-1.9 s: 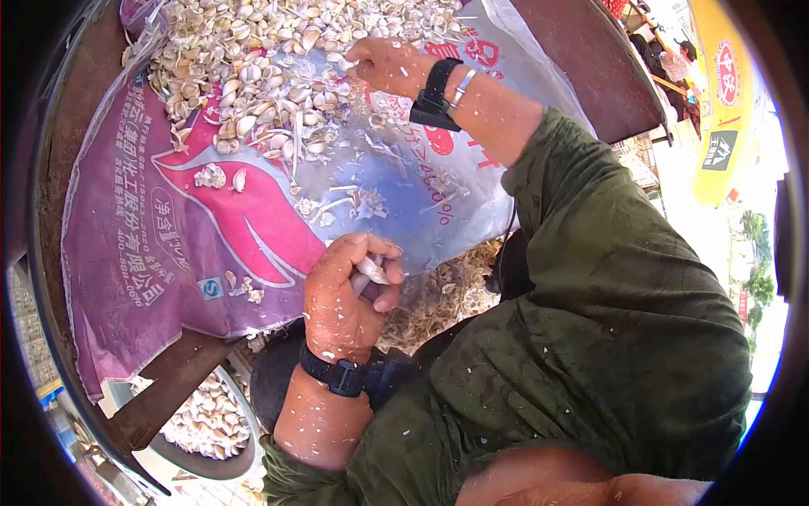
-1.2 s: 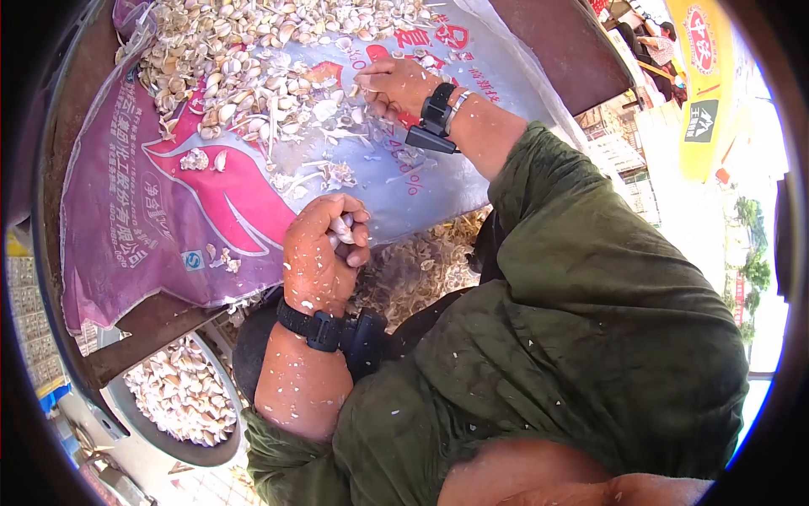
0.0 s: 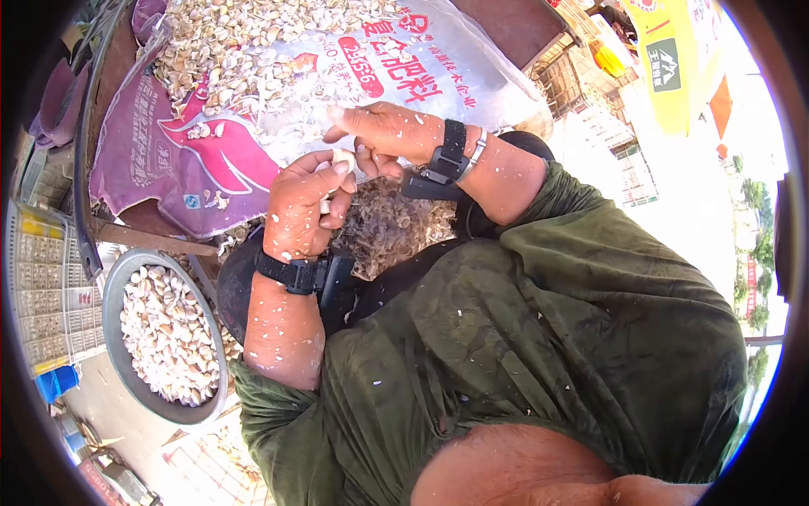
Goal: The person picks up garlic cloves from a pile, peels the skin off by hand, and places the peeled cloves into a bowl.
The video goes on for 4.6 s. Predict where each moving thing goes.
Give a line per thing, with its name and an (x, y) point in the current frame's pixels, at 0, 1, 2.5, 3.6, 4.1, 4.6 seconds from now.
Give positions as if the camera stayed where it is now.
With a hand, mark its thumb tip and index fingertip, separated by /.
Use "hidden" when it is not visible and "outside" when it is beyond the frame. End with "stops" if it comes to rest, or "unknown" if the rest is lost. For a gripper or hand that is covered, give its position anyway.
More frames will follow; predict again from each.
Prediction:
handful of garlic cloves: (326, 202) hidden hidden (297, 169) stops
left hand: (340, 162)/(344, 158) outside (342, 160)/(354, 159) (287, 144)/(307, 157) (280, 145)/(302, 146) (284, 142)/(299, 155)
right hand: (336, 111)/(341, 152) (342, 95)/(343, 93) (575, 469)/(569, 476) (337, 86)/(331, 84) (281, 103)/(282, 100) (299, 86)/(295, 83)

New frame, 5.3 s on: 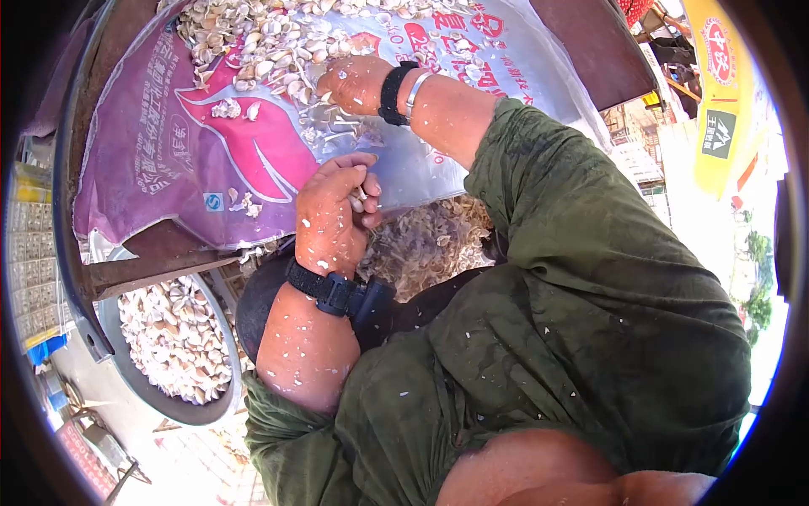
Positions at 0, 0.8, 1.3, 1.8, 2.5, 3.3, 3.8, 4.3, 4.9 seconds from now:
handful of garlic cloves: (359, 199) (354, 230) hidden hidden (351, 215) (370, 216) (360, 215) (362, 258) (303, 366)
plump pinkish garlic clove: hidden hidden hidden hidden hidden (625, 464) (395, 172) (389, 223) (284, 344)
left hand: (361, 175)/(367, 159) (353, 176)/(379, 169) (385, 458)/(447, 462) (341, 313)/(417, 302) (347, 183)/(361, 187) (370, 178)/(379, 181) (343, 169)/(380, 167) (365, 215)/(390, 208) (253, 333)/(289, 325)
right hand: (339, 94)/(324, 93) (366, 65)/(377, 77) (331, 68)/(334, 57) (330, 84)/(324, 65) (574, 489)/(537, 497) (646, 476)/(630, 498) (415, 188)/(390, 162) (411, 231)/(399, 222) (392, 331)/(374, 323)

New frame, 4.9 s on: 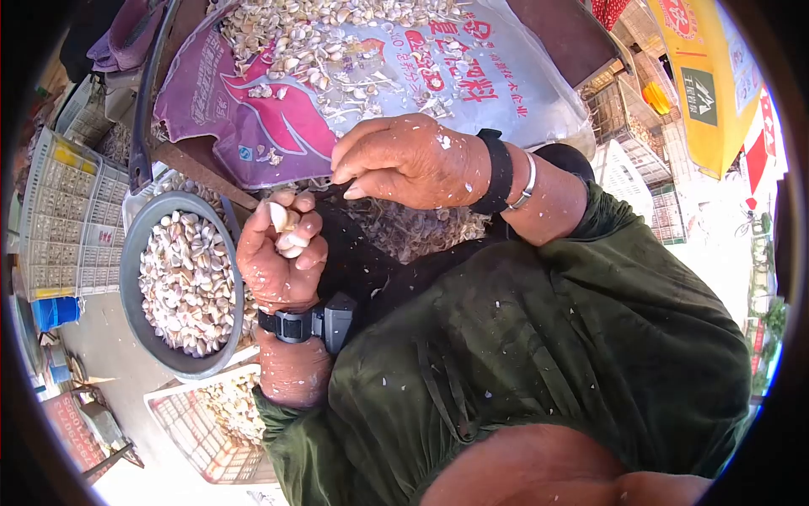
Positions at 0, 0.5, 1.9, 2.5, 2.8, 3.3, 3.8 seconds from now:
small garlic clove: hidden hidden hidden (340, 86) (332, 141) (334, 143) hidden
left hand: (258, 203)/(286, 197) (151, 298)/(150, 286) (335, 116)/(352, 125) (336, 119)/(352, 125) (321, 116)/(341, 121) (324, 112)/(345, 123) (338, 109)/(353, 118)
right hand: (360, 192)/(346, 180) (360, 87)/(358, 91) (325, 76)/(311, 76) (338, 80)/(332, 86) (332, 84)/(324, 87) (322, 78)/(313, 71) (341, 97)/(335, 97)

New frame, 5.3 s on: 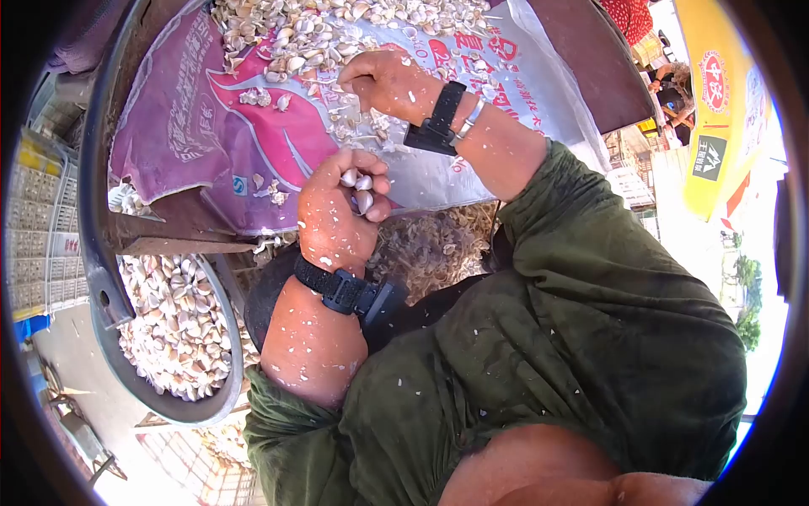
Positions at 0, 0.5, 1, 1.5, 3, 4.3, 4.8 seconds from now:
handful of garlic cloves: (359, 188) (359, 190) (336, 181) (357, 186) (372, 191) (382, 188) (375, 195)
left hand: (349, 154)/(364, 154) (348, 152)/(366, 149) (318, 150)/(337, 147) (348, 155)/(369, 154) (371, 152)/(381, 154) (376, 159)/(395, 151) (377, 165)/(384, 157)
right hand: (348, 85)/(340, 81) (360, 103)/(355, 92) (278, 52)/(271, 46) (333, 76)/(315, 74) (388, 97)/(381, 92) (376, 84)/(361, 80) (381, 69)/(370, 67)

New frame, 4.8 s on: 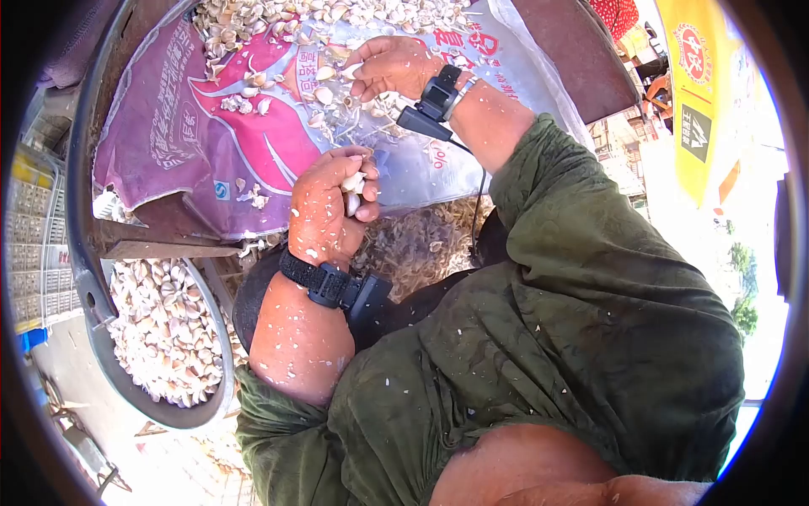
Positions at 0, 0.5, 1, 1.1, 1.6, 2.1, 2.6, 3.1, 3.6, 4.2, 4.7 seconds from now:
slender white garlic clove: (351, 71) (385, 105) (545, 319) (394, 201) (344, 168) hidden hidden hidden hidden hidden hidden
white garlic clove: (324, 95) (324, 95) (324, 95) (324, 95) (378, 156) (548, 380) (580, 385) (330, 187) hidden hidden (334, 188)
large white garlic clove: hidden (325, 92) (325, 92) (325, 92) (325, 92) (325, 92) (325, 92) (321, 94) (389, 260) (353, 224) (338, 210)
left hand: (353, 162)/(360, 154) (355, 161)/(366, 155) (328, 146)/(372, 156) (309, 137)/(363, 131) (333, 152)/(359, 149) (341, 156)/(364, 156) (328, 151)/(366, 153) (326, 154)/(355, 152) (344, 165)/(360, 156) (347, 153)/(378, 159) (319, 156)/(361, 150)
right hand: (356, 69)/(346, 68) (667, 420)/(626, 458) (582, 326)/(545, 322) (426, 212)/(394, 190) (331, 73)/(320, 70) (575, 374)/(535, 372) (579, 348)/(538, 349) (332, 97)/(331, 89) (406, 227)/(375, 231) (635, 419)/(576, 469) (323, 109)/(313, 106)

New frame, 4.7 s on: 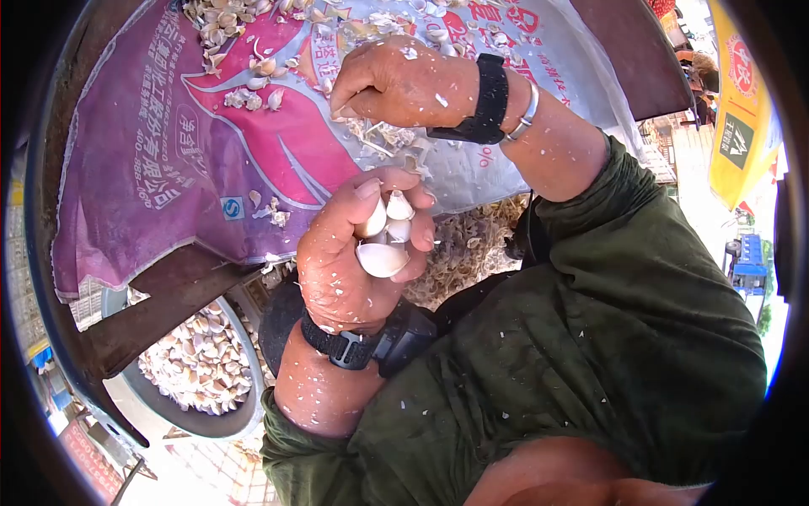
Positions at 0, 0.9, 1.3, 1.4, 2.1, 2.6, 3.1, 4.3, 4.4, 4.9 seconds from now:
handful of garlic cloves: (386, 233) (384, 232) (375, 237) (353, 249) (347, 235) (311, 356) hidden hidden hidden hidden
large white garlic clove: (382, 259) (383, 258) (371, 264) (355, 263) (347, 270) hidden hidden hidden hidden hidden
garlic clove with loose skin: hidden hidden hidden hidden (283, 69) (437, 223) (474, 399) (617, 362) (595, 341) outside
left hand: (352, 184)/(406, 174) (352, 181)/(403, 186) (314, 159)/(397, 158) (296, 173)/(376, 158) (316, 186)/(355, 181) (258, 324)/(290, 327) (253, 427)/(257, 381) (609, 380)/(628, 343) (585, 360)/(601, 316) outside/(654, 491)
right hand: (350, 108)/(337, 103) outside (538, 429)/(491, 421) (379, 232)/(365, 216) (295, 66)/(291, 65) (476, 229)/(444, 213) (503, 393)/(490, 386) (638, 359)/(602, 359) (617, 346)/(583, 343) (482, 213)/(465, 197)

